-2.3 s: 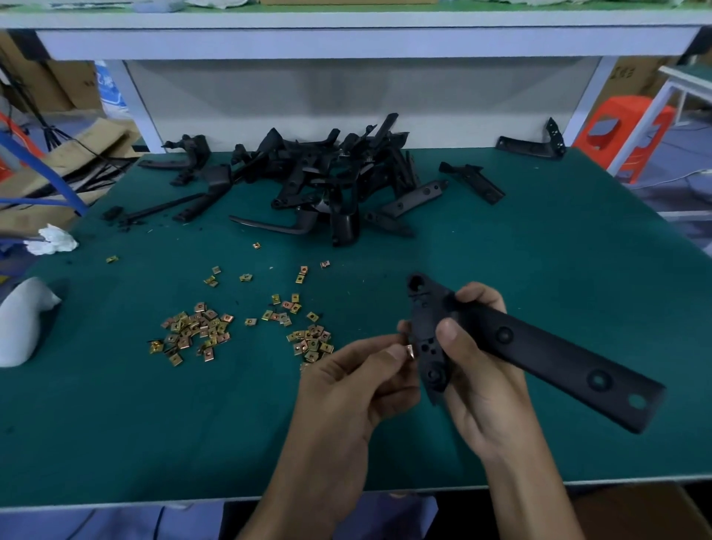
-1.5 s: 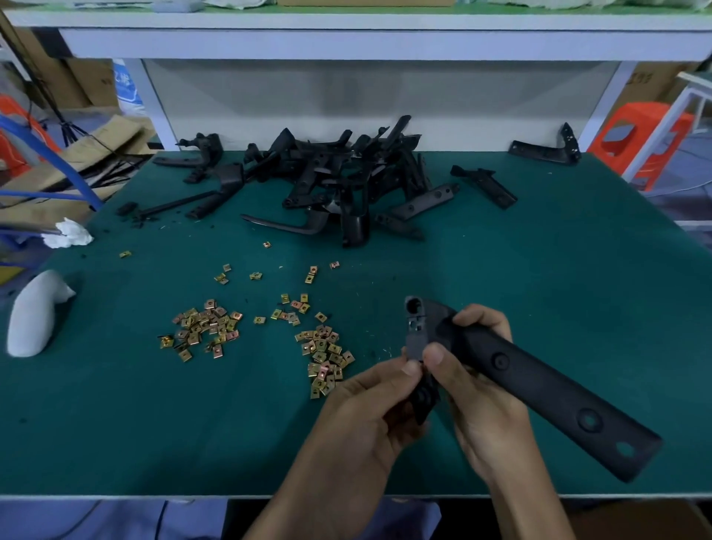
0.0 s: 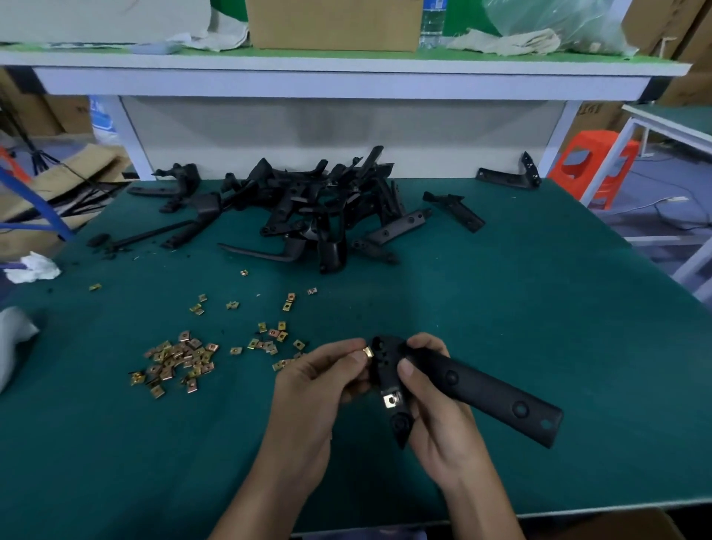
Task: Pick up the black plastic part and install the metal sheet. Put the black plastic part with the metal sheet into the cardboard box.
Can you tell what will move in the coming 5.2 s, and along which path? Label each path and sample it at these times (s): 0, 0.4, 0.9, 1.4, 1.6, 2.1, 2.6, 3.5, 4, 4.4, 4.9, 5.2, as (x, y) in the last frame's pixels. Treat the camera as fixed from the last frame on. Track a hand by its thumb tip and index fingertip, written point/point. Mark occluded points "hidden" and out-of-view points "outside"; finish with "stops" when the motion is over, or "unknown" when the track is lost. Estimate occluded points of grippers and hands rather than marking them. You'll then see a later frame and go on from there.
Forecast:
black plastic bracket: (456, 381) (456, 381) (470, 411) outside hidden hidden hidden hidden hidden hidden hidden hidden
black plastic bracket: (332, 251) (332, 251) (332, 251) (332, 251) (332, 251) (332, 251) (332, 252) (467, 352) (483, 361) (480, 360) (474, 367) (480, 380)
brass metal clip: (392, 400) (394, 398) (402, 429) outside hidden hidden hidden hidden hidden hidden hidden hidden
brass metal clip: (368, 353) (374, 361) (395, 386) outside hidden hidden hidden hidden hidden hidden hidden hidden
brass metal clip: hidden hidden hidden hidden hidden hidden hidden (359, 365) (401, 389) (398, 385) (392, 394) (405, 404)
left hand: (362, 357)/(369, 347) (369, 362)/(379, 353) (387, 387)/(390, 372) (446, 454)/(467, 446) (372, 408)/(384, 408) (305, 359)/(302, 346) (300, 349)/(302, 342) (353, 368)/(364, 357) (388, 390)/(405, 383) (389, 386)/(409, 382) (391, 401)/(405, 386) (408, 416)/(416, 406)
right hand: (396, 368)/(407, 345) (401, 364)/(408, 344) (400, 394)/(414, 372) outside outside/(670, 457) (355, 262)/(352, 250) (335, 230)/(351, 244) (433, 344)/(431, 313) (430, 354)/(439, 313) (429, 352)/(439, 319) (415, 362)/(432, 329) (422, 375)/(440, 342)

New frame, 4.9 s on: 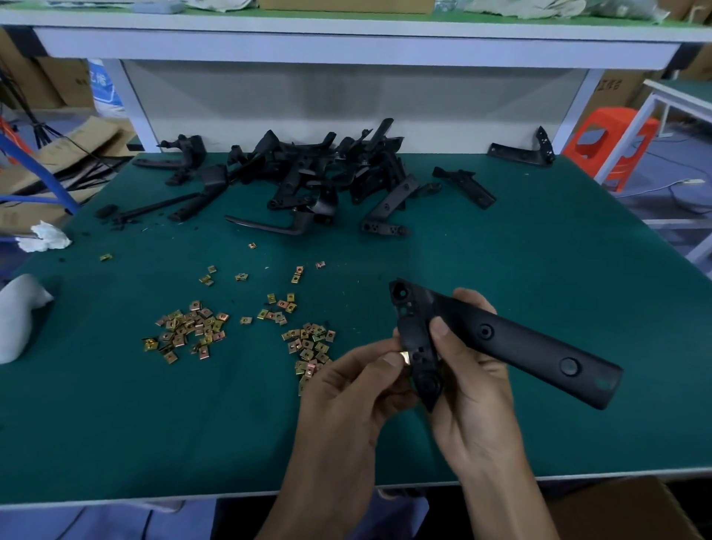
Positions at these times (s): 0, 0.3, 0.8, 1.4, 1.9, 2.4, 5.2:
black plastic bracket: (487, 333) (492, 346) (467, 357) (493, 342) (489, 344) (495, 352) hidden
brass metal clip: (405, 357) (416, 368) (424, 363) (432, 358) (421, 367) (422, 374) hidden
brass metal clip: hidden hidden hidden (380, 323) (398, 322) (399, 326) hidden
left hand: (404, 364)/(418, 350) (419, 380)/(427, 370) (412, 363)/(412, 384) (374, 324)/(380, 317) (395, 327)/(400, 322) (397, 331)/(409, 323) unknown
right hand: (427, 328)/(445, 296) (434, 342)/(452, 311) (417, 339)/(450, 319) (447, 332)/(456, 310) (433, 336)/(445, 304) (440, 341)/(448, 309) unknown

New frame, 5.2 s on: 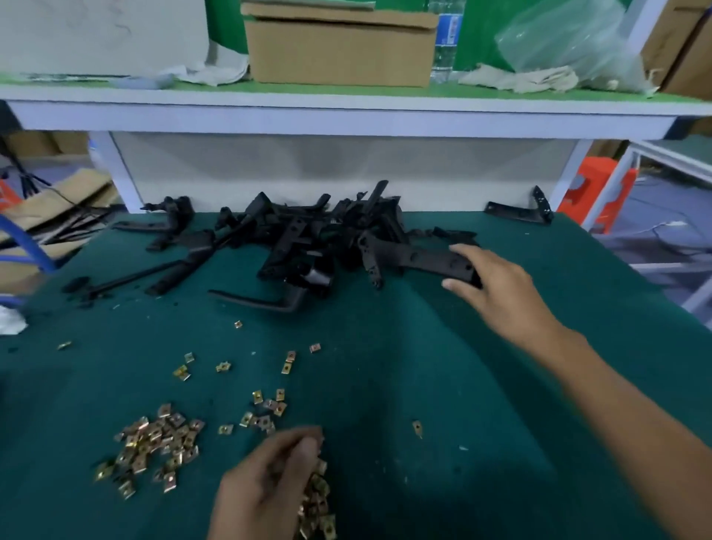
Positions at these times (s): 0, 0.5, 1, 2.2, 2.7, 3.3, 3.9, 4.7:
brass metal clip: hidden hidden hidden hidden hidden hidden (424, 507) outside

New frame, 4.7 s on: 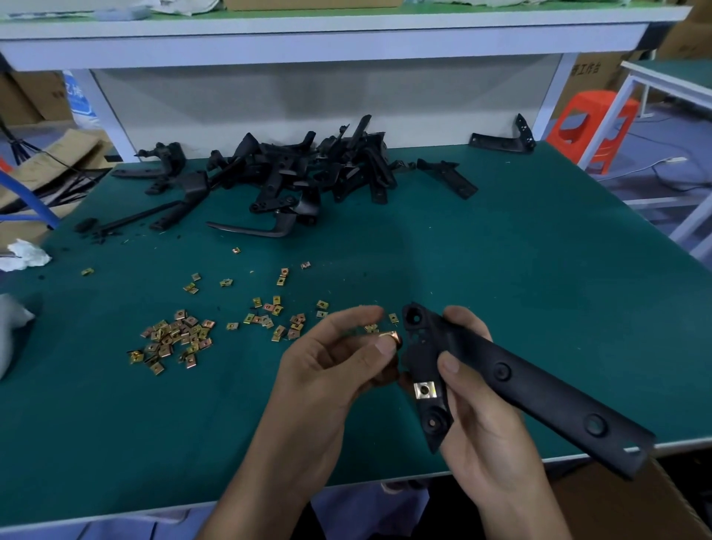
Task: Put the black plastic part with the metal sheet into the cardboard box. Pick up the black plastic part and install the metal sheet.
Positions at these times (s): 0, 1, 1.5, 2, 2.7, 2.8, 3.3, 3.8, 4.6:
black plastic bracket: (452, 178) (452, 178) (452, 178) (448, 218) (438, 342) (446, 373) (451, 393) (524, 426) (549, 393)
brass metal clip: hidden hidden hidden hidden hidden hidden (408, 354) (444, 366) (419, 386)
left hand: (395, 350)/(392, 318) (435, 405)/(442, 381) unknown
right hand: (438, 361)/(435, 312) outside unknown

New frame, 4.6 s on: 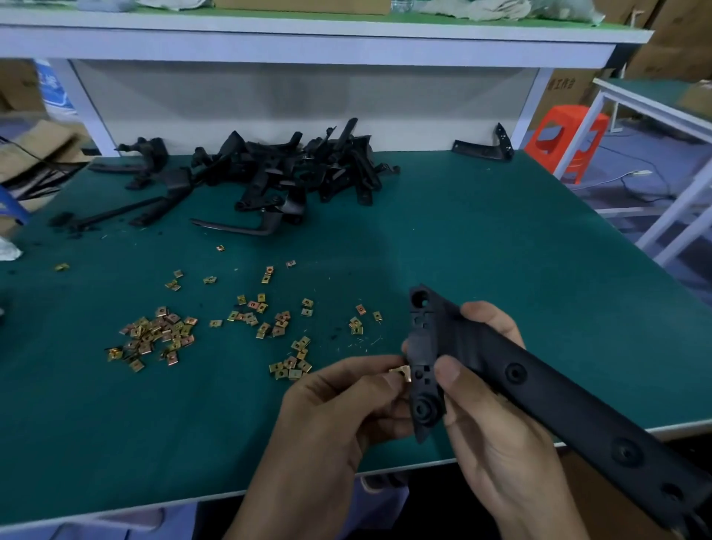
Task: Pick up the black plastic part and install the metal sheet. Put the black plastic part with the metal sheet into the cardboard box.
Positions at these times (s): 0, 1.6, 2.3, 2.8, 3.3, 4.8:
black plastic bracket: (521, 379) (539, 392) (519, 383) (536, 442) (547, 482) hidden
brass metal clip: (402, 374) (456, 378) (429, 388) hidden hidden hidden
brass metal clip: hidden hidden (407, 346) (403, 347) (497, 412) hidden
left hand: (408, 398)/(419, 379) (381, 305)/(381, 301) (397, 322)/(392, 375) (391, 323)/(381, 384) (504, 429)/(506, 438) unknown
right hand: (438, 373)/(461, 325) (465, 379)/(484, 346) (449, 374)/(457, 330) unknown

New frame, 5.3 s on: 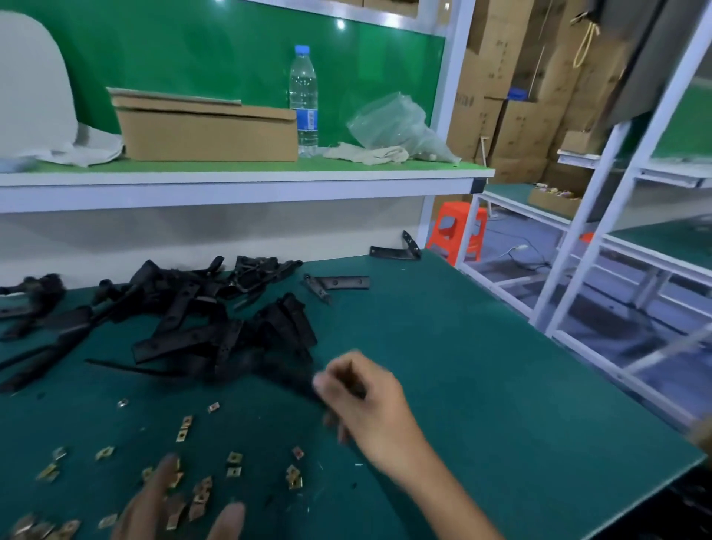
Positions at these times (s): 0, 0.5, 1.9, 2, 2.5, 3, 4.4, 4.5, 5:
black plastic bracket: hidden hidden (434, 502) (436, 504) (423, 522) (438, 498) (409, 497) (412, 506) outside
brass metal clip: hidden hidden outside outside outside (370, 539) outside outside outside
brass metal clip: hidden hidden hidden hidden hidden hidden (337, 507) (343, 509) outside

